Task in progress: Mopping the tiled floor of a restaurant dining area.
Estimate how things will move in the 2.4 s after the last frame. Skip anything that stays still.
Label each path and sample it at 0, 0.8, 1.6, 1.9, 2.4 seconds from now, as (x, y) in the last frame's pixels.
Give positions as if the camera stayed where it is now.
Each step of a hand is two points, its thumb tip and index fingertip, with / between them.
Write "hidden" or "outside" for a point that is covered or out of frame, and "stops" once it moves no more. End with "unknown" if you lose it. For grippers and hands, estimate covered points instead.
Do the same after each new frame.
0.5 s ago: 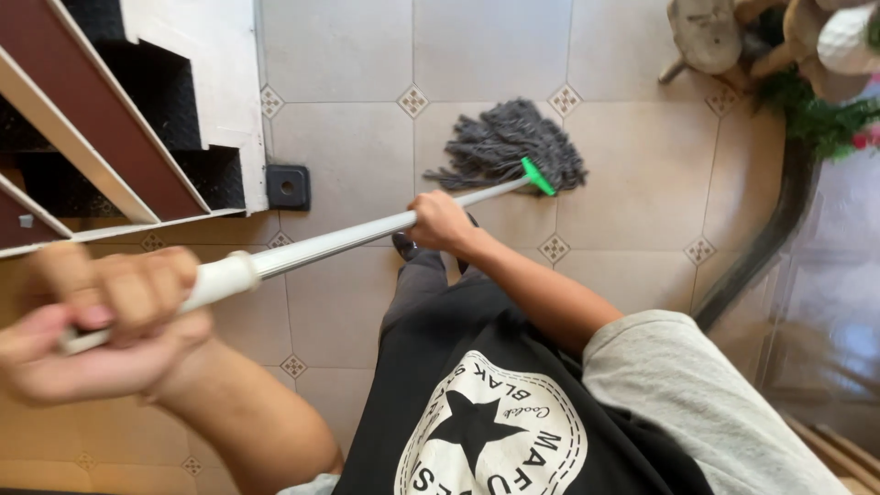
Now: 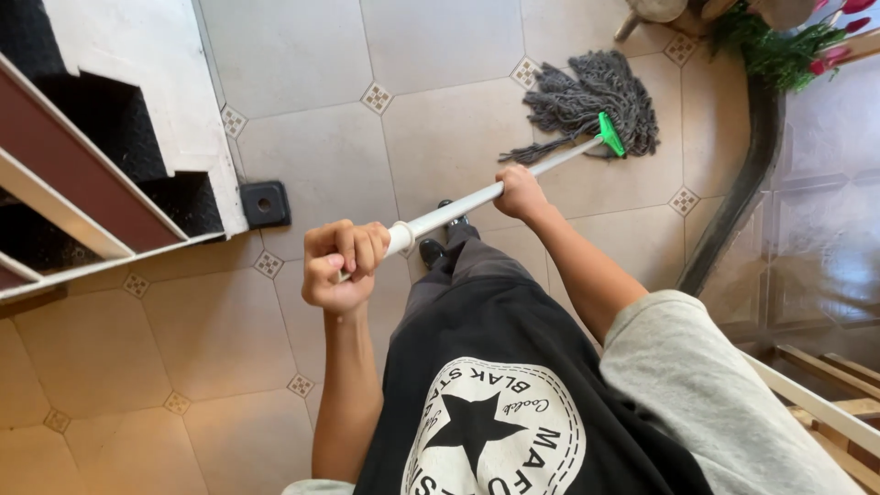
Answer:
grey string mop with white handle: (481, 197) (328, 322) (592, 277) (694, 226) (701, 188)
left hand: (338, 266)/(339, 269) outside outside (716, 384)/(696, 374) (667, 279)/(659, 286)
right hand: (496, 192)/(501, 192) (338, 285)/(343, 281) (543, 249)/(550, 246) (630, 207)/(645, 209) (653, 176)/(659, 178)

